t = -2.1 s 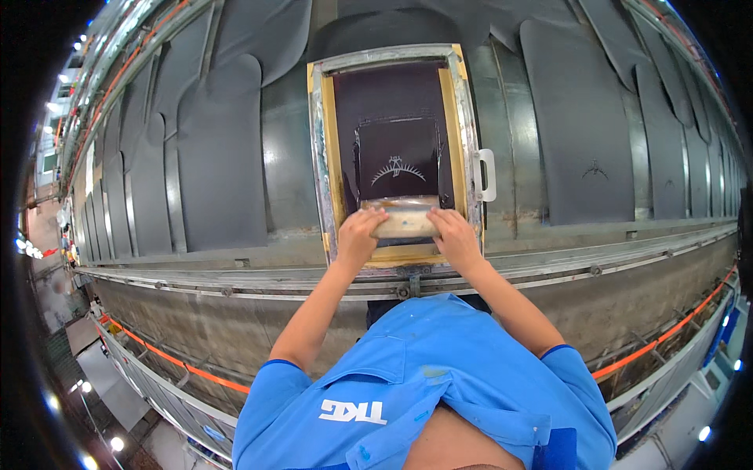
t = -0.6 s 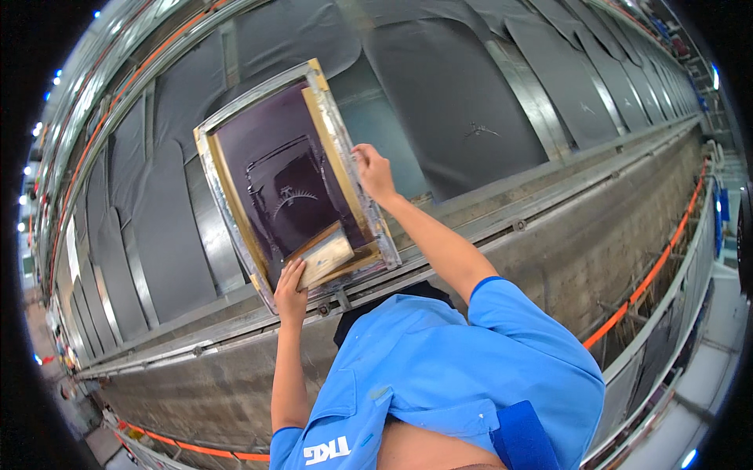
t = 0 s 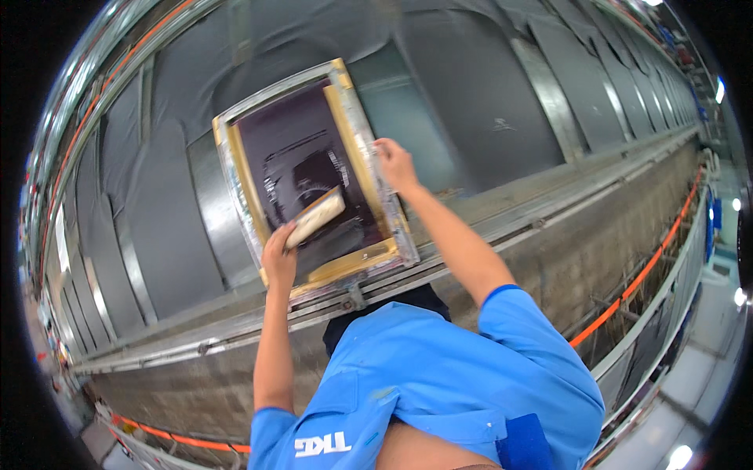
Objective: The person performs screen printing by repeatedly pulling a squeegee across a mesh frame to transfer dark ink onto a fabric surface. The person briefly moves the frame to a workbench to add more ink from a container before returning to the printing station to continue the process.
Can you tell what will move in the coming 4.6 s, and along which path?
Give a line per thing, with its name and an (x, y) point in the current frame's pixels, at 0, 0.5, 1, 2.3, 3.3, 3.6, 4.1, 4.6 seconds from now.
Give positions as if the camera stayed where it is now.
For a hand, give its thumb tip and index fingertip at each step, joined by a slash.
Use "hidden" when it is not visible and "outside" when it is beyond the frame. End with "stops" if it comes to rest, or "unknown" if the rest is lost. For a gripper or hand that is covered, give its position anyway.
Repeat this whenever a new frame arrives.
metal screen printing frame with purple mesh: (309, 174) (301, 175) (301, 175) (293, 178) (297, 177) stops
wooden-handled squeegee: (314, 219) (303, 151) (333, 251) (345, 263) (324, 245) (287, 147) (323, 240) (291, 157)
left hand: (290, 245)/(292, 224) (282, 166)/(285, 150) (305, 261)/(310, 243) (321, 286)/(330, 260) (305, 257)/(310, 243) (270, 171)/(272, 157) (296, 251)/(306, 235) (269, 176)/(271, 157)
right hand: (379, 147)/(378, 142) (331, 151)/(325, 137) (362, 249)/(354, 226) (380, 138)/(379, 136) (376, 144)/(379, 137) (311, 145)/(310, 128) (358, 246)/(345, 225) (378, 143)/(381, 133)

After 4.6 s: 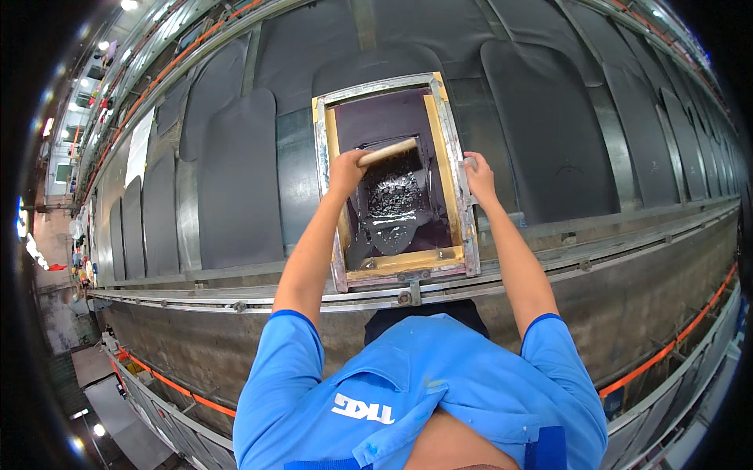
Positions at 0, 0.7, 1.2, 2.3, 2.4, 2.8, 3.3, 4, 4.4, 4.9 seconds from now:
metal screen printing frame with purple mesh: (391, 173) (324, 179) (309, 185) (300, 187) (300, 187) (300, 187) (311, 188) (295, 192) (305, 191) (306, 190)
wooden-handled squeegee: (388, 156) (344, 264) (321, 266) (315, 158) (319, 177) (319, 260) (306, 180) (320, 254) (309, 270) (288, 244)
left hand: (365, 168)/(371, 152) (321, 281)/(327, 256) (299, 289)/(304, 266) (293, 170)/(300, 156) (294, 187)/(302, 173) (295, 263)/(305, 248) (289, 197)/(294, 177) (303, 279)/(305, 258) (289, 288)/(293, 269) (280, 267)/(275, 255)
right hand: (464, 160)/(468, 152) (410, 153)/(411, 152) (379, 170)/(380, 167) (340, 160)/(338, 148) (344, 180)/(338, 165) (347, 268)/(344, 247) (386, 165)/(389, 160) (382, 159)/(384, 157) (385, 167)/(385, 164) (382, 168)/(383, 165)

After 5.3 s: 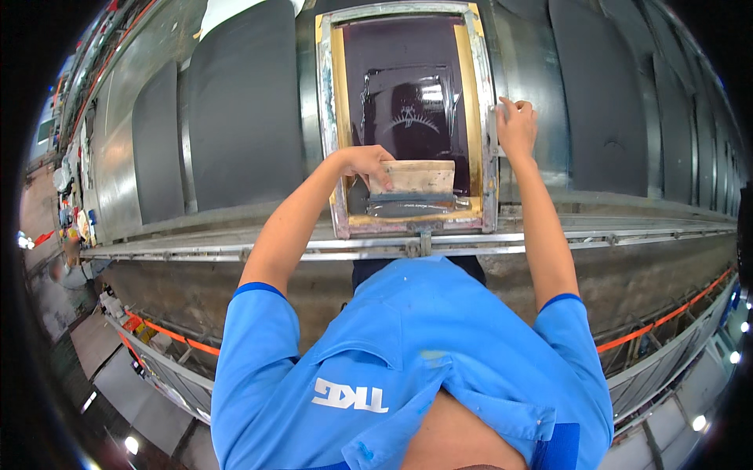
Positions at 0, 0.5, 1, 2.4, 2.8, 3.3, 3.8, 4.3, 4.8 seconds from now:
metal screen printing frame with purple mesh: (407, 106) (407, 106) (407, 106) (252, 129) (258, 133) (250, 134) (250, 134) (263, 129) (224, 134)
wooden-handled squeegee: (412, 182) (417, 68) (414, 181) (272, 208) (253, 195) (250, 100) (256, 197) (250, 122) (254, 212)
left hand: (387, 187)/(396, 175) (384, 75)/(393, 62) (378, 181)/(396, 166) (251, 226)/(256, 207) (236, 212)/(238, 194) (232, 116)/(239, 101) (241, 202)/(247, 189) (232, 137)/(236, 121) (241, 227)/(240, 209)
right hand: (493, 104)/(498, 95) (445, 75)/(440, 60) (445, 193)/(443, 169) (319, 111)/(325, 108) (318, 116)/(324, 113) (271, 104)/(267, 87) (281, 208)/(271, 189) (324, 108)/(330, 103) (286, 103)/(291, 101)

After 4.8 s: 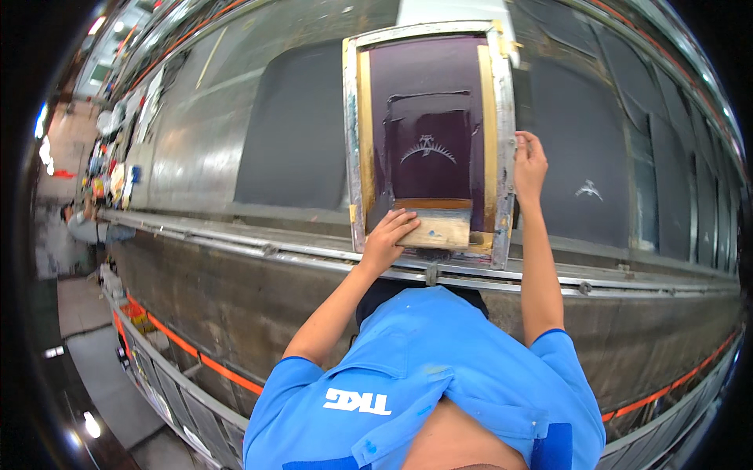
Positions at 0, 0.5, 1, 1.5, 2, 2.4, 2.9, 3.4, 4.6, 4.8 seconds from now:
metal screen printing frame with purple mesh: (428, 134) (434, 149) (426, 152) (422, 154) (422, 154) (422, 154) (425, 150) (414, 144) (252, 268) (267, 341)
wooden-handled squeegee: (433, 227) (434, 228) (416, 211) (430, 122) (418, 205) (421, 149) (419, 201) (354, 186) (243, 350) (248, 380)
left hand: (401, 239)/(420, 219) (400, 242)/(416, 221) (390, 223)/(403, 205) (405, 126)/(412, 117) (391, 209)/(407, 197) (398, 159)/(405, 146) (389, 208)/(405, 194) (345, 197)/(334, 188) (237, 319)/(232, 322) (239, 382)/(240, 377)
right hand: (523, 138)/(519, 137) (506, 158)/(503, 156) (500, 162)/(498, 161) (457, 133)/(457, 119) (447, 223)/(442, 202) (488, 170)/(498, 162) (495, 158)/(496, 158) (492, 161)/(490, 159) (452, 352)/(420, 321) (413, 300)/(390, 290)

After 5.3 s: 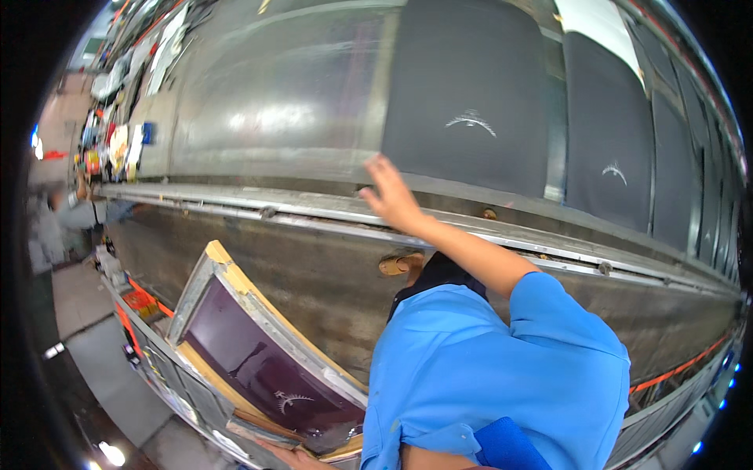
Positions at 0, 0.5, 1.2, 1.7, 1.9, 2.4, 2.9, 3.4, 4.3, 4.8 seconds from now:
metal screen printing frame with purple mesh: (265, 370) (263, 371) (254, 377) (229, 361) (207, 333) (152, 288) (120, 286) (117, 234) (118, 215) (117, 218)
wooden-handled squeegee: (264, 431) (260, 423) (244, 428) (221, 412) (191, 378) (161, 338) (124, 325) (113, 259) (120, 239) (120, 235)
left hand: (245, 424)/(251, 416) (245, 425)/(256, 420) (235, 438)/(248, 433) (214, 421)/(229, 419) (183, 385)/(198, 386) (155, 346)/(164, 347) (122, 324)/(129, 326) (108, 265)/(114, 265) (115, 242)/(123, 243) (116, 238)/(122, 239)
right hand: (365, 193)/(370, 163) (398, 182)/(421, 148) (209, 259)/(207, 258) (258, 291)/(265, 292) (209, 289)/(218, 291) (161, 267)/(173, 274) (124, 258)/(131, 266) (119, 216)/(124, 221) (116, 198)/(121, 200) (116, 198)/(120, 199)

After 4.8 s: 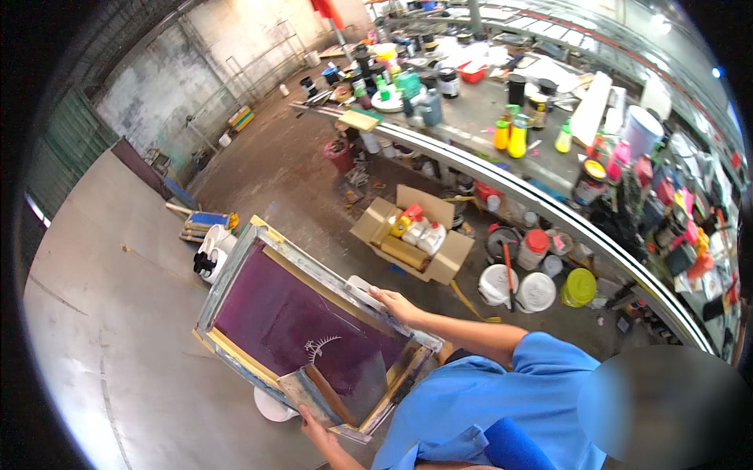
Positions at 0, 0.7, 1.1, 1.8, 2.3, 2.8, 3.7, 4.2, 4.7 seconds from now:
metal screen printing frame with purple mesh: (308, 331) (240, 271) (234, 220) (226, 179) (237, 149) (250, 121) (302, 81) (335, 67) (353, 61)
wooden-handled squeegee: (314, 396) (244, 318) (231, 267) (220, 207) (220, 170) (233, 139) (285, 88) (324, 69) (345, 59)
left hand: (301, 406)/(308, 404) (232, 323)/(246, 329) (220, 267)/(229, 276) (213, 210)/(219, 217) (213, 168)/(217, 175) (228, 136)/(234, 142) (281, 86)/(286, 90) (320, 65)/(324, 71) (343, 55)/(344, 61)
right hand: (375, 291)/(369, 294) (262, 230)/(274, 238) (264, 196)/(268, 204) (249, 156)/(253, 164) (262, 136)/(265, 143) (272, 112)/(275, 115) (312, 83)/(315, 87) (341, 72)/(342, 75) (355, 68)/(355, 74)

